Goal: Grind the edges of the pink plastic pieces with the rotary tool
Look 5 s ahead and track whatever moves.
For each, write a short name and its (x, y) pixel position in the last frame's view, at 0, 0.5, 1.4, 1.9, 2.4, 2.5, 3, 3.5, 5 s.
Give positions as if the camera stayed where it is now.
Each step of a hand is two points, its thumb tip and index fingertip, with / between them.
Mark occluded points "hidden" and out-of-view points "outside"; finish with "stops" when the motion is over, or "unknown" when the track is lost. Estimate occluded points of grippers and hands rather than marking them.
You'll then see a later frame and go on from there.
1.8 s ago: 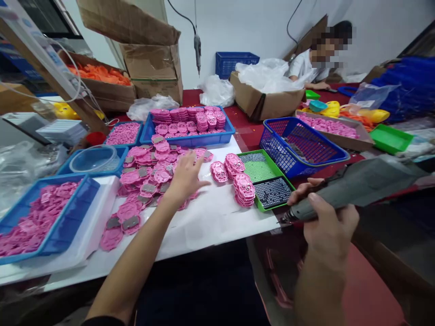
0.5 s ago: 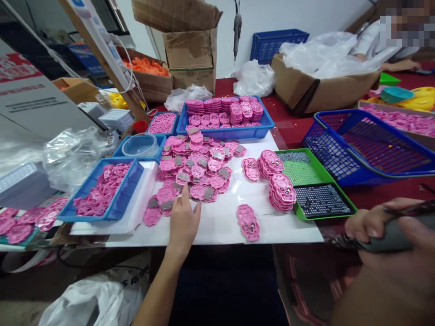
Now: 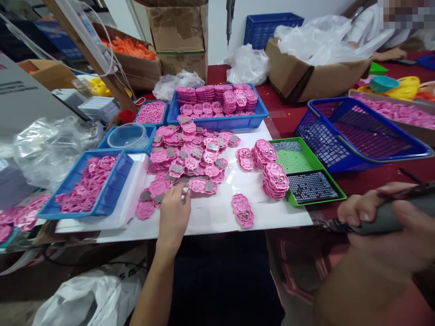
gray electric rotary tool: (394, 216) (412, 212) outside (427, 156) (412, 159) (420, 160) outside (434, 228) (408, 234)
small gray cover plate: (185, 191) (225, 223) (232, 228) (248, 214) stops
left hand: (186, 194)/(189, 184) (225, 233)/(234, 221) (229, 236)/(233, 232) (245, 218)/(251, 212) (247, 217)/(252, 212) (248, 217)/(253, 211) (290, 223)/(291, 218) (289, 232)/(291, 227) (248, 218)/(253, 214)

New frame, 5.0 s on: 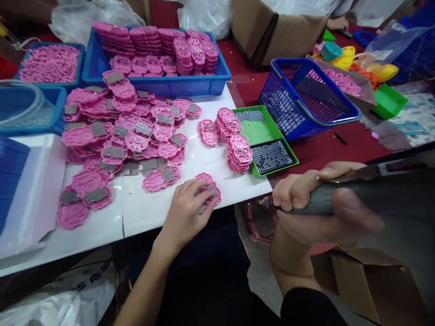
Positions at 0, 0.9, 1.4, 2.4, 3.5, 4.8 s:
gray electric rotary tool: (367, 199) (346, 166) (341, 158) (321, 166) (306, 174) (302, 174)
pink plastic toy shell: (208, 189) (228, 189) stops
small gray cover plate: (211, 193) (234, 192) (234, 192) (236, 194) (234, 194) hidden
left hand: (212, 198)/(217, 193) (238, 198)/(239, 194) (237, 199)/(241, 195) (236, 199)/(240, 198) (236, 199)/(239, 201) (236, 199)/(236, 203)
right hand: (340, 192)/(331, 178) (297, 169)/(294, 164) (281, 164)/(279, 160) (268, 170)/(268, 166) (252, 183)/(247, 172) (251, 176)/(255, 172)

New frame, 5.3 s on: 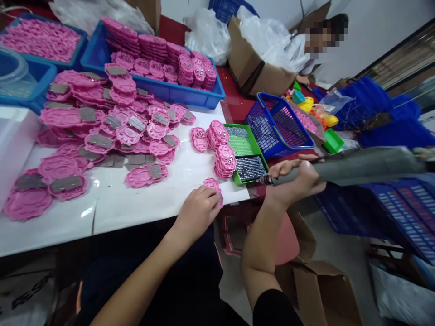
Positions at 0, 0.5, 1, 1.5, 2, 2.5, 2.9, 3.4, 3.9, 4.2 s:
gray electric rotary tool: (343, 168) (312, 143) (334, 177) (325, 199) (292, 178) (278, 175) (281, 179) (281, 188) (278, 189) (278, 190)
left hand: (219, 203)/(221, 204) (218, 203)/(224, 201) (233, 200)/(232, 191) (223, 212)/(228, 210) (218, 202)/(217, 191) (218, 202)/(218, 195) (220, 204)/(220, 194) (219, 203)/(219, 202) (219, 203)/(220, 204) (221, 207)/(221, 199)
right hand: (304, 159)/(301, 159) (284, 140)/(285, 141) (306, 171)/(297, 165) (309, 203)/(297, 189) (253, 177)/(251, 174) (243, 177)/(243, 172) (253, 179)/(248, 172) (259, 188)/(256, 176) (257, 188)/(254, 178) (259, 191)/(257, 178)

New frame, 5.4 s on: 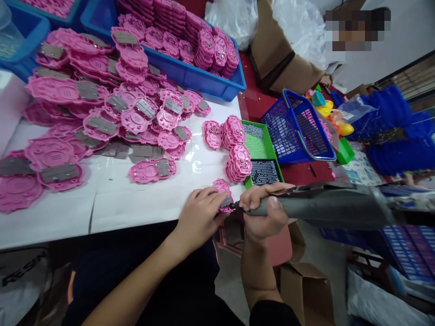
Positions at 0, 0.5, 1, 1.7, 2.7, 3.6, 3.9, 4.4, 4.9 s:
gray electric rotary tool: (323, 206) (311, 204) (380, 184) (344, 165) (354, 173) (313, 181) (307, 183) (309, 185) (303, 179)
left hand: (226, 210)/(230, 194) (226, 210)/(229, 197) (226, 206)/(230, 203) (228, 215)/(229, 212) (229, 209)/(229, 201) (229, 208)/(230, 204) (229, 208)/(231, 204) (230, 208)/(229, 200) (231, 206)/(227, 201)
right hand: (269, 194)/(270, 190) (256, 213)/(254, 201) (337, 171)/(333, 169) (312, 157)/(308, 156) (320, 161)/(318, 161) (270, 180)/(269, 177) (267, 192)/(260, 182) (268, 195)/(262, 183) (262, 174)/(262, 178)

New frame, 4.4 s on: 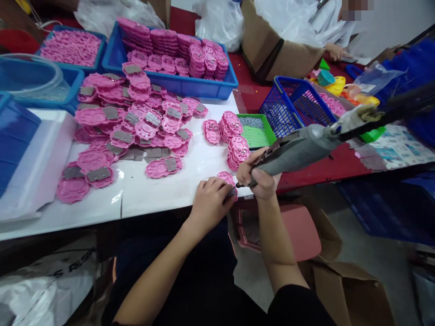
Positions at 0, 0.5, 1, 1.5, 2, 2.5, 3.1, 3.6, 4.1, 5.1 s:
gray electric rotary tool: (289, 155) (291, 154) (290, 154) (290, 155) (288, 153) (355, 154) (334, 135) (331, 132) (372, 143) (289, 163)
pink plastic toy shell: (227, 185) (228, 187) (228, 191) (229, 195) (230, 196) (228, 193) (228, 192) (227, 192) (229, 189) (232, 187)
left hand: (235, 195)/(233, 188) (236, 194)/(231, 189) (229, 197)/(234, 179) (226, 210)/(229, 193) (226, 204)/(229, 189) (225, 202)/(232, 185) (225, 200)/(231, 184) (226, 200)/(230, 184) (235, 192)/(238, 178) (234, 194)/(238, 179)
right hand: (252, 169)/(250, 162) (253, 156)/(254, 160) (251, 160)/(255, 155) (245, 161)/(252, 156) (246, 162)/(248, 158) (317, 148)/(309, 144) (297, 134)/(296, 134) (294, 133)/(294, 133) (317, 139)/(313, 140) (252, 171)/(251, 165)

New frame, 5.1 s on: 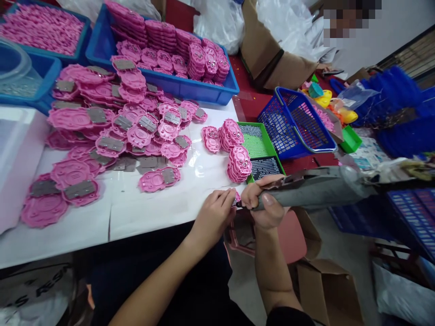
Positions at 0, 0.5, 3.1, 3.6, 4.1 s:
gray electric rotary tool: (306, 191) (304, 188) (374, 207) (364, 203) (381, 193)
right hand: (263, 194)/(262, 187) (263, 188)/(263, 183) (325, 201)/(317, 191) (324, 194)/(315, 185) (336, 183)/(329, 175)

